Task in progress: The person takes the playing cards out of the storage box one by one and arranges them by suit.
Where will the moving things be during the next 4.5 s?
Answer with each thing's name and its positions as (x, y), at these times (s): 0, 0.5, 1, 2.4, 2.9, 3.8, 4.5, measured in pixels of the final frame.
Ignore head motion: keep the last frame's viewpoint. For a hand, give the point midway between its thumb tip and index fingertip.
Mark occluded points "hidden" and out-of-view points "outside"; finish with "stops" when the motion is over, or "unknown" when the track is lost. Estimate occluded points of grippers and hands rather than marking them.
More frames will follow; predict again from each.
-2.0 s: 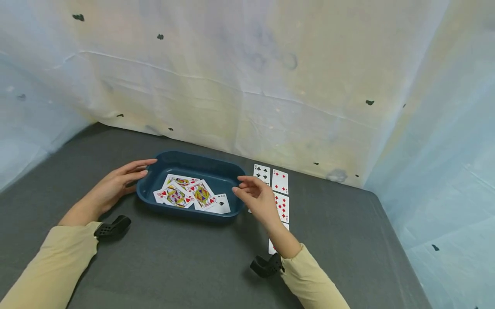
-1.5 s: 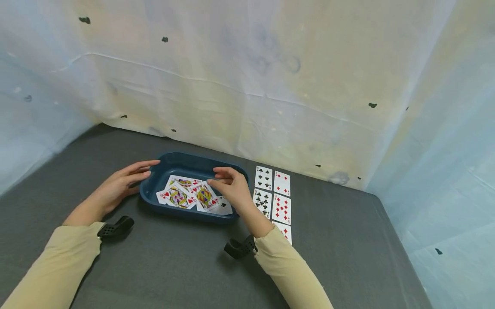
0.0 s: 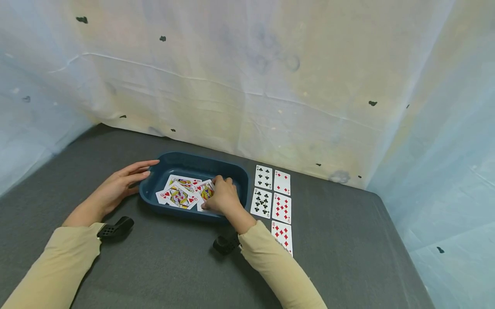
jack of hearts card: (206, 193) (206, 191) (209, 186) (280, 174) (296, 181) (301, 187) (301, 188)
right hand: (203, 194) (205, 193) (214, 177) (281, 178) (299, 185) (301, 192) (294, 178)

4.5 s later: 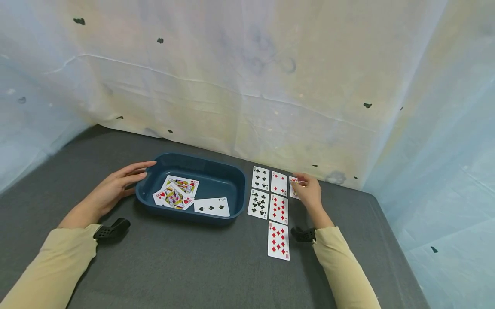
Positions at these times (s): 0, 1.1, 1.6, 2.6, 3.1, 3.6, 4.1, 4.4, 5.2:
queen of hearts card: (173, 198) (173, 198) (173, 198) (182, 194) (191, 193) (204, 186) (244, 188) (268, 194) (300, 213)
right hand: (290, 179) (214, 168) (183, 178) (181, 195) (191, 196) (205, 180) (245, 186) (268, 192) (302, 211)

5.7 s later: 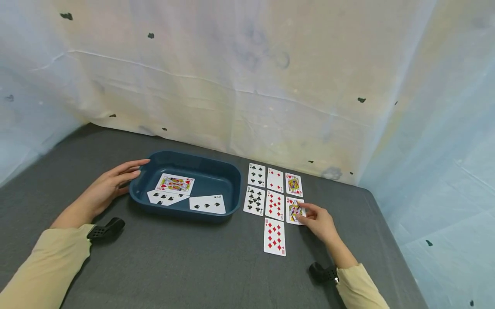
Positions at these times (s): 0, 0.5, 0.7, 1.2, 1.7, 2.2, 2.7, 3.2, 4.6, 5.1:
king of hearts card: (176, 184) (176, 184) (176, 184) (176, 184) (176, 184) (176, 184) (175, 184) (185, 175) (276, 207) (292, 225)
right hand: (296, 212) (292, 208) (280, 196) (245, 177) (208, 170) (181, 174) (180, 186) (188, 179) (273, 209) (290, 226)

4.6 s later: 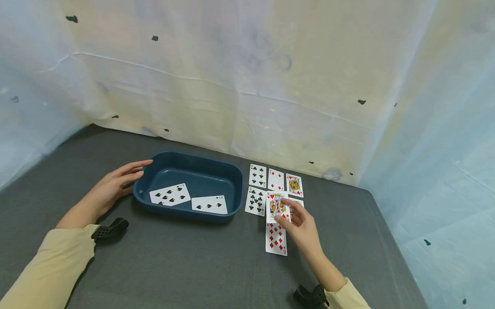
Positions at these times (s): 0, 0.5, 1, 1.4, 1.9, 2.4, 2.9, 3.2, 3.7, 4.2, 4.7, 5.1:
king of hearts card: (278, 207) (294, 225) (302, 239) (301, 244) (301, 244) (300, 243) (300, 243) (300, 243) (300, 243) (300, 243) (300, 243) hidden
three of spades card: (209, 204) (209, 204) (209, 204) (209, 204) (209, 204) (209, 204) (209, 204) (209, 204) (205, 204) (205, 200) (212, 181) (252, 170)
right hand: (275, 209) (291, 227) (299, 241) (296, 246) (294, 246) (273, 217) (232, 190) (203, 188) (200, 202) (202, 192) (213, 176) (251, 169)

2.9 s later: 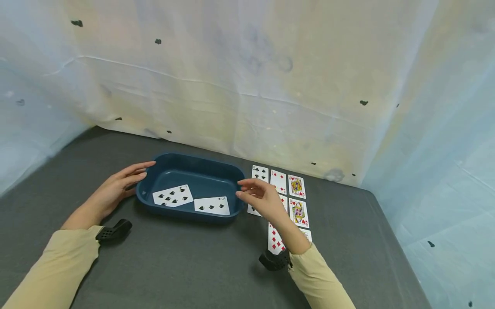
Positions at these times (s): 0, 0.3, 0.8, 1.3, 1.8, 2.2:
three of spades card: (212, 206) (212, 206) (208, 205) (208, 201) (214, 182) (255, 171)
right hand: (234, 190) (206, 189) (202, 203) (205, 193) (215, 177) (254, 170)

